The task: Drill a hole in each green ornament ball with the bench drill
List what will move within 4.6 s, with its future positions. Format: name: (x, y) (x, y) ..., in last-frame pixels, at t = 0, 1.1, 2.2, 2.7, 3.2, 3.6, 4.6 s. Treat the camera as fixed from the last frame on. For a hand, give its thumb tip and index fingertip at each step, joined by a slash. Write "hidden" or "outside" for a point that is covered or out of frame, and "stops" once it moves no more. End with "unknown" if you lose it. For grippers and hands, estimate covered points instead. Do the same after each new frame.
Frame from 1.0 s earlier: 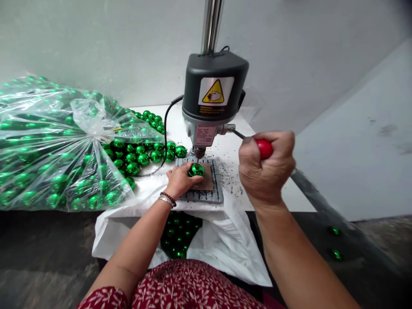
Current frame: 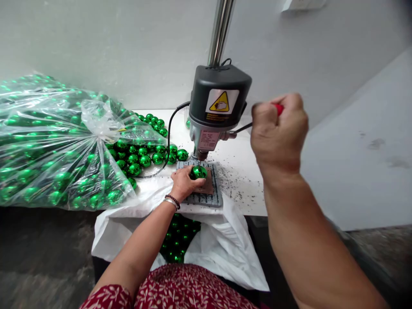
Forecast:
drill feed lever with red knob: (274, 110) (273, 89) (275, 94) (276, 102) (268, 144) (259, 161) (277, 111)
green ornament ball: (158, 159) (157, 157) (192, 170) (197, 175) (198, 175) (198, 175) (194, 211)
left hand: (203, 179)/(197, 172) (161, 163)/(160, 153) (197, 172)/(193, 165) (201, 181)/(198, 166) (200, 182)/(197, 167) (202, 182)/(198, 168) (170, 165)/(172, 160)
right hand: (260, 102)/(262, 112) (257, 83)/(260, 96) (257, 85)/(269, 97) (257, 94)/(270, 103) (254, 137)/(258, 141) (247, 150)/(251, 154) (257, 107)/(264, 110)

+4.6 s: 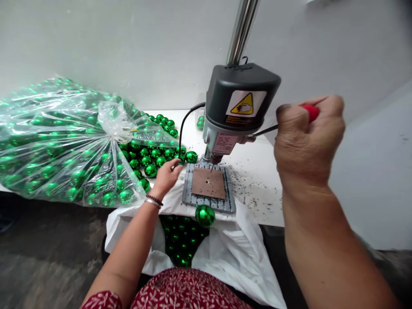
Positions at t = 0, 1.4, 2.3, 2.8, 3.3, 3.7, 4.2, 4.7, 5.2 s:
drill feed lever with red knob: (308, 113) (304, 119) (303, 122) (305, 131) (293, 155) (280, 171) (306, 111) (308, 112) (311, 118)
green ornament ball: hidden (197, 175) (203, 175) (208, 177) (209, 177) (208, 178) (205, 181) hidden hidden
left hand: (181, 167)/(182, 161) (202, 179)/(199, 171) (207, 182)/(205, 169) (214, 186)/(211, 170) (214, 187)/(210, 170) (213, 187)/(212, 173) (211, 192)/(209, 176) (197, 156)/(196, 150) (203, 153)/(199, 149)
right hand: (283, 109)/(291, 112) (277, 112)/(288, 117) (288, 108)/(287, 117) (285, 119)/(288, 125) (276, 145)/(281, 151) (265, 160)/(269, 162) (283, 104)/(290, 112) (281, 104)/(289, 111) (287, 106)/(290, 114)

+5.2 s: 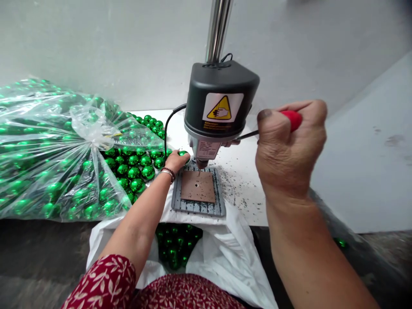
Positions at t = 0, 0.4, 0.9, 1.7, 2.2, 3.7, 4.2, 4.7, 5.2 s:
drill feed lever with red knob: (290, 121) (287, 121) (285, 126) (283, 112) (286, 131) (279, 155) (290, 102) stops
green ornament ball: (183, 156) (182, 166) (187, 174) (195, 181) (197, 182) (198, 181) (190, 196) (159, 273) hidden
green ornament ball: (136, 185) (136, 185) (136, 185) (136, 185) (136, 185) (136, 185) (136, 185) (136, 185) (150, 178)
left hand: (191, 155)/(187, 150) (183, 159)/(182, 156) (194, 178)/(190, 168) (200, 188)/(198, 173) (201, 189)/(199, 174) (203, 190)/(200, 178) (192, 208)/(190, 189) (156, 193)/(158, 181) (154, 185)/(152, 170)
right hand: (265, 109)/(270, 117) (261, 110)/(268, 118) (260, 115)/(268, 123) (257, 103)/(278, 112) (260, 120)/(269, 127) (258, 147)/(263, 149) (266, 85)/(268, 106) unknown

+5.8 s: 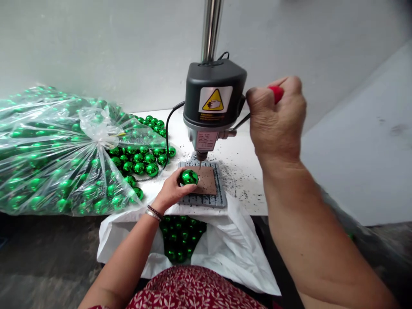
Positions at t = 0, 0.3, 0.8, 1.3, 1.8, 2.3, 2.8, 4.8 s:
drill feed lever with red knob: (274, 94) (275, 93) (274, 93) (275, 93) (273, 122) (262, 155) (255, 166) (275, 119)
green ornament ball: (189, 179) (192, 175) (194, 173) (197, 173) (199, 175) (200, 175) (200, 175) hidden
green ornament ball: (152, 170) (152, 170) (152, 170) (152, 170) (152, 170) (152, 170) (152, 170) (170, 176)
left hand: (195, 185)/(190, 171) (196, 177)/(195, 171) (198, 173)/(197, 169) (202, 178)/(197, 168) (204, 182)/(199, 167) (204, 182)/(200, 170) (204, 183)/(201, 172) (165, 171)/(174, 173)
right hand: (254, 89)/(261, 97) (253, 87)/(265, 96) (254, 86)/(269, 95) (252, 88)/(268, 95) (254, 115)/(264, 121) (248, 146)/(253, 149) (244, 154)/(249, 156) (252, 115)/(261, 114)

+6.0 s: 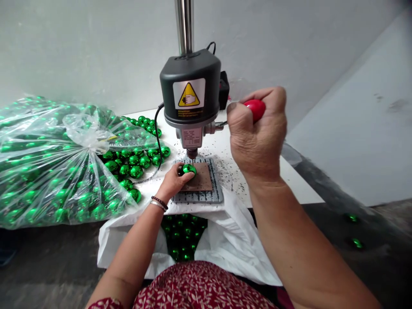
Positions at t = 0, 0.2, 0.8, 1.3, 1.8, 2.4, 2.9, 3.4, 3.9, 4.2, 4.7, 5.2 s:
drill feed lever with red knob: (253, 110) (254, 109) (253, 131) (254, 127) (249, 143) (245, 151) (253, 100) (255, 106) (252, 108) (251, 110) (252, 113) (252, 114)
green ornament ball: (188, 171) (193, 172) (195, 173) (194, 173) (194, 172) (194, 173) (185, 197) hidden hidden hidden hidden hidden
green ornament ball: hidden hidden hidden hidden hidden hidden hidden (146, 171) (153, 170) (158, 169) (178, 171) (187, 171)
left hand: (193, 174)/(187, 166) (197, 178)/(192, 164) (199, 179)/(195, 166) (199, 178)/(192, 166) (199, 179)/(193, 167) (199, 179)/(195, 169) (187, 199)/(186, 185) (149, 174)/(144, 168) unknown
right hand: (234, 102)/(240, 107) (233, 103)/(241, 107) (235, 126)/(242, 128) (236, 123)/(241, 124) (232, 137)/(239, 138) (229, 140)/(237, 142) (230, 99)/(240, 99) (229, 105)/(241, 104) (229, 106)/(241, 105) (229, 106)/(240, 108) stops

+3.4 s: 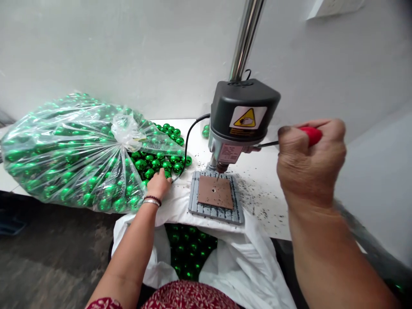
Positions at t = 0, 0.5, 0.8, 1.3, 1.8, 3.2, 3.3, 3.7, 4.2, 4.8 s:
drill feed lever with red knob: (308, 136) (307, 137) (306, 139) (307, 141) (306, 143) (306, 146) (306, 150) (303, 157) (292, 174) (306, 146)
green ornament ball: (166, 174) (175, 175) (183, 175) (201, 181) (208, 183) (214, 187) stops
right hand: (280, 130)/(292, 131) (282, 131)/(291, 132) (283, 131)/(291, 135) (286, 129)/(291, 137) (285, 131)/(291, 138) (287, 135)/(292, 139) (286, 139)/(291, 143) (283, 147)/(288, 152) (274, 164)/(280, 167) (280, 140)/(285, 146)

